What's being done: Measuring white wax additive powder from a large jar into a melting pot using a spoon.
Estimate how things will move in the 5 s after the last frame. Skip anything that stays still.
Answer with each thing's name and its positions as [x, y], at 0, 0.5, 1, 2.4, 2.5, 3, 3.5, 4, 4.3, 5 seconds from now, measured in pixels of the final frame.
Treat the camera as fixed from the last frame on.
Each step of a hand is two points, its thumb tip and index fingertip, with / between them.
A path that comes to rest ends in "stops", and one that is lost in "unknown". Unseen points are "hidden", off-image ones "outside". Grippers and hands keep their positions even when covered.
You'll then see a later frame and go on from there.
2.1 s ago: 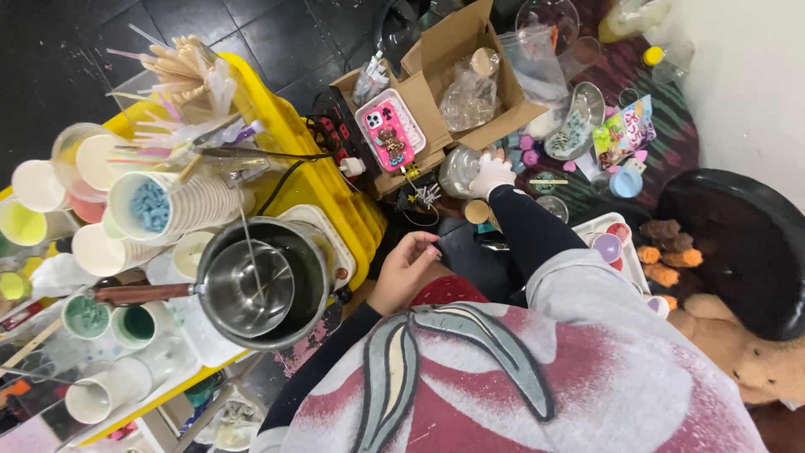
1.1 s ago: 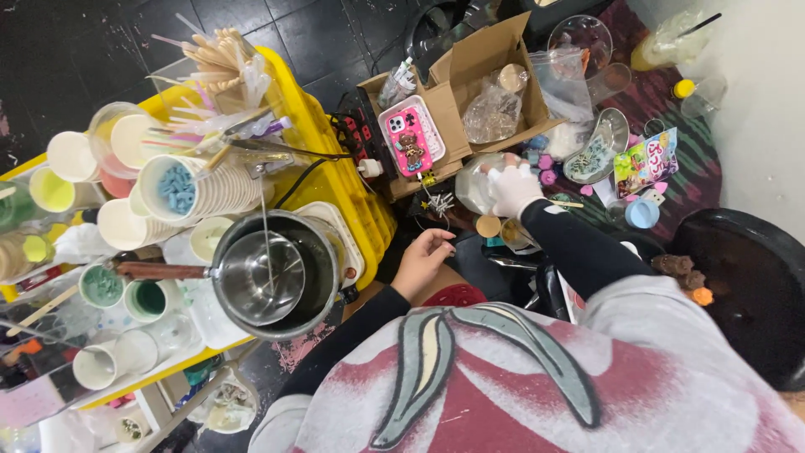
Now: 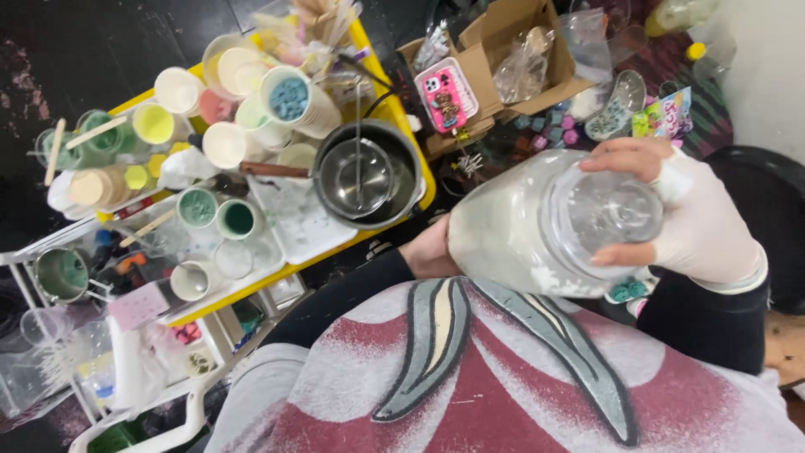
large clear jar of white powder: [535, 226] [406, 297] [296, 324] [266, 328] [266, 327] [280, 318] [262, 337] [274, 340] [269, 344] [271, 337]
clear round jar lid: [604, 216] [438, 324] [271, 348] [288, 308] [285, 309] [307, 302] [259, 247] [250, 235] [255, 235] [274, 231]
left hand: [469, 202]/[504, 207] [336, 268]/[375, 263] [258, 261]/[301, 260] [271, 251]/[295, 242] [270, 253]/[293, 240] [264, 256]/[292, 243] [241, 268]/[292, 252] [254, 262]/[278, 237] [249, 269]/[273, 253] [264, 259]/[289, 257]
right hand: [592, 268]/[588, 174] [441, 373]/[416, 298] [294, 392]/[261, 343] [285, 296]/[294, 292] [283, 296]/[290, 293] [306, 293]/[314, 289] [245, 281]/[251, 225] [239, 239]/[220, 214] [251, 227]/[238, 216] [307, 334]/[296, 334]

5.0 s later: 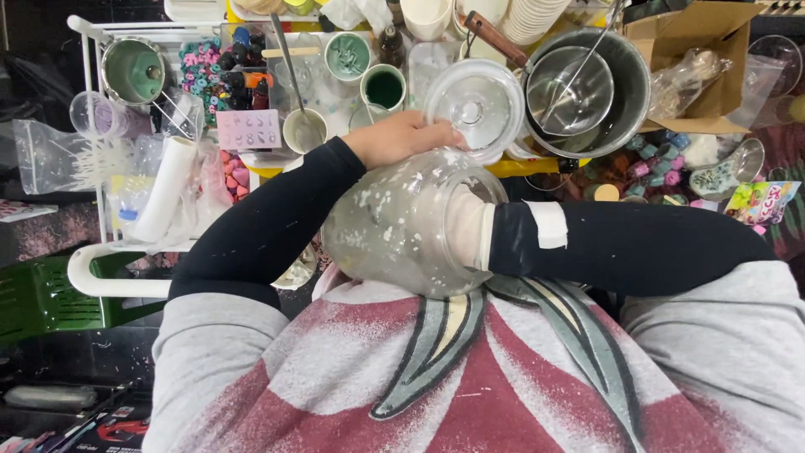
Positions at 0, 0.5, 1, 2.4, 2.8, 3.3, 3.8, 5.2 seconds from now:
large clear jar of white powder: [406, 223] [403, 216] [419, 210] [428, 202] [433, 201] [441, 198] [449, 192] [465, 179]
clear round jar lid: [474, 111] [466, 103] [475, 95] [485, 94] [483, 90] [484, 82] [485, 71] [490, 62]
metal spoon: hidden hidden hidden hidden [475, 195] [495, 174] [511, 158] [541, 136]
left hand: [454, 135]/[461, 149] [451, 130]/[459, 143] [458, 121]/[469, 134] [472, 116]/[475, 135] [466, 116]/[476, 129] [469, 109]/[478, 122] [470, 99]/[482, 113] [479, 89]/[490, 100]
right hand: [418, 241]/[400, 236] [457, 206]/[429, 205] [471, 224]/[435, 212] [490, 209]/[478, 202] [500, 195]/[500, 189] [511, 169]/[525, 169] [529, 154]/[537, 157] [579, 110]/[576, 116]

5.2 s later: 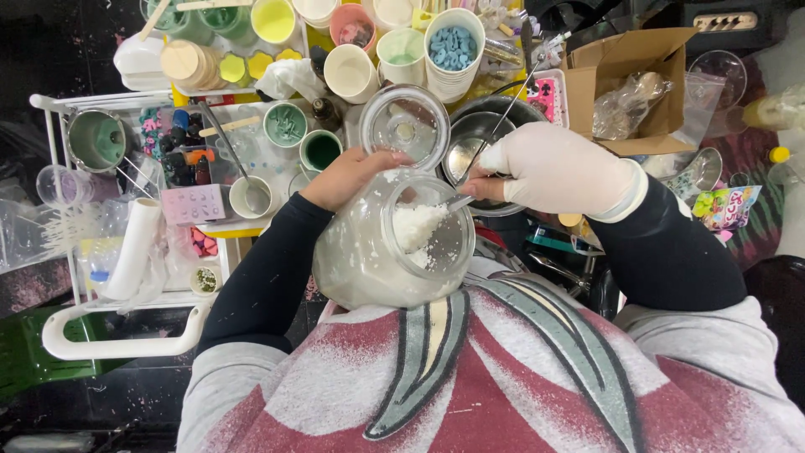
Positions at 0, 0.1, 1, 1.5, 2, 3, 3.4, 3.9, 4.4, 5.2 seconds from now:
large clear jar of white powder: [392, 239] [393, 236] [387, 243] [387, 249] [382, 248] [379, 251] [377, 255] [363, 269] [366, 262] [378, 252]
clear round jar lid: [404, 131] [403, 128] [395, 135] [395, 141] [392, 141] [389, 143] [394, 147] [399, 164] [398, 160] [404, 143]
metal spoon: [438, 213] [437, 210] [505, 147] [503, 148] [501, 160] [508, 148] [413, 241] [401, 254] [390, 267] [414, 233]
left hand: [394, 158]/[411, 162] [393, 156]/[410, 161] [386, 161]/[404, 168] [385, 168]/[403, 174] [383, 168]/[400, 175] [380, 171]/[397, 176] [381, 174]/[397, 180] [385, 189]/[396, 194] [385, 186]/[398, 192] [391, 172]/[406, 177]
right hand: [464, 192]/[470, 189] [467, 188]/[476, 186] [542, 145]/[545, 142] [534, 157]/[548, 154] [531, 171]/[538, 163] [553, 169]/[561, 166] [463, 245]/[462, 230] [400, 275]/[384, 266] [396, 263]/[408, 254] [436, 225]/[448, 217]

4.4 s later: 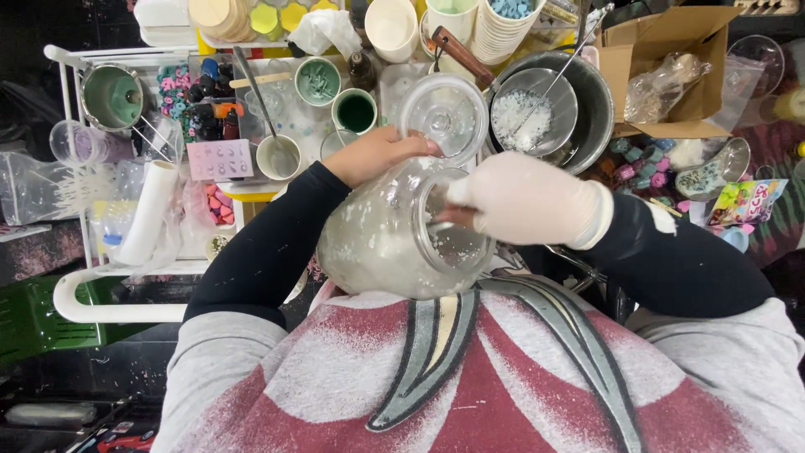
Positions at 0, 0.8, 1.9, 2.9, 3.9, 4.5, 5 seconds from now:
large clear jar of white powder: [402, 228] [417, 216] [417, 215] [430, 204] stops
clear round jar lid: [444, 120] [451, 100] [450, 99] [454, 91] stops
metal spoon: [439, 226] [467, 192] [471, 185] [568, 111] [570, 115] [569, 115] [488, 185]
left hand: [430, 145]/[439, 156] [437, 131]/[449, 139] [436, 129]/[449, 137] [442, 119]/[454, 132] stops
right hand: [447, 222]/[458, 215] [494, 182]/[503, 177] [505, 181]/[515, 174] [627, 100]/[629, 105] [612, 131]/[624, 131] [615, 131]/[625, 130] [548, 185]/[545, 186]

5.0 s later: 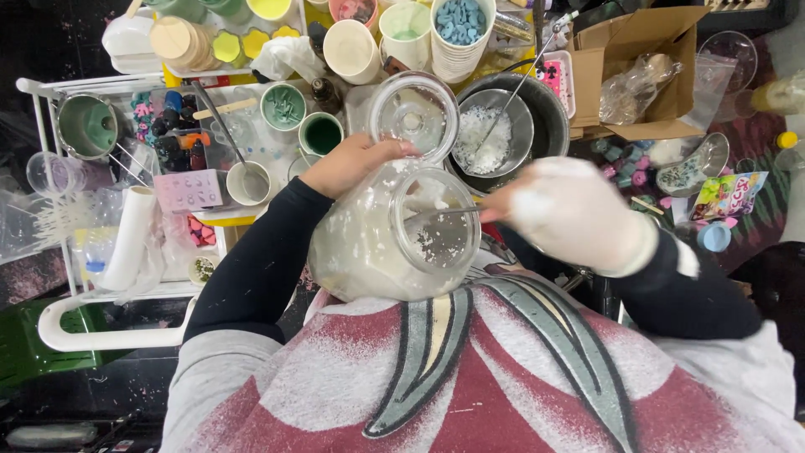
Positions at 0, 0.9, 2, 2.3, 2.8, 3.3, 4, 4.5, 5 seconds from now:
large clear jar of white powder: [392, 232] [385, 238] [383, 237] [382, 236] [383, 235] [381, 232] [367, 237] [360, 245] [371, 243]
clear round jar lid: [414, 118] [406, 126] [395, 127] [394, 126] [397, 125] [395, 120] [398, 128] [396, 136] [397, 134]
metal spoon: [440, 213] [421, 224] [531, 121] [524, 141] [520, 147] [529, 139] hidden hidden [400, 230]
left hand: [401, 146]/[417, 154] [394, 155]/[409, 160] [384, 157]/[402, 164] [385, 156]/[402, 163] [386, 152]/[403, 159] [384, 148]/[401, 157] [383, 155]/[397, 162] [385, 164]/[397, 174] [383, 162]/[398, 169]
right hand: [498, 212]/[494, 212] [432, 216]/[446, 210] [581, 125]/[585, 131] [568, 159]/[571, 157] [556, 176]/[568, 169] [587, 166]/[583, 161] [405, 233]/[378, 215] [396, 254]/[374, 243] [415, 226]/[430, 221]

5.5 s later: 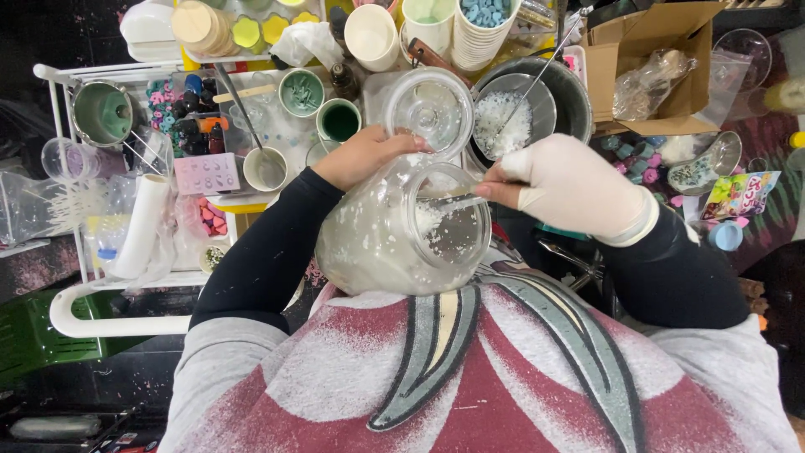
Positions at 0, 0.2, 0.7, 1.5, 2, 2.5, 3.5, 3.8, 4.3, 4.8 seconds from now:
large clear jar of white powder: [401, 226] [404, 224] [412, 218] [408, 214] [406, 216] [404, 216] [376, 241] [380, 259] [382, 266] [382, 238]
clear round jar lid: [428, 113] [430, 113] [434, 107] [426, 103] [423, 105] [426, 104] [408, 126] [430, 142] [443, 148] [443, 235]
metal spoon: [450, 204] [457, 202] [520, 160] [549, 117] [553, 120] [554, 109] [409, 267] [411, 284] [412, 291] hidden
left hand: [416, 143]/[428, 151] [419, 140]/[430, 149] [422, 135]/[435, 144] [416, 130]/[429, 141] [413, 131]/[426, 142] [413, 132]/[428, 141] [393, 157]/[404, 165] [410, 178]/[423, 178] [422, 189]/[436, 185] [397, 157]/[418, 165]
right hand: [479, 197]/[487, 188] [496, 186]/[500, 189] [581, 152]/[581, 150] [591, 131]/[598, 123] [592, 131]/[601, 122] [608, 116]/[607, 130] [448, 179]/[448, 183] [448, 70]/[436, 105] [442, 130]/[419, 127] [447, 220]/[456, 209]

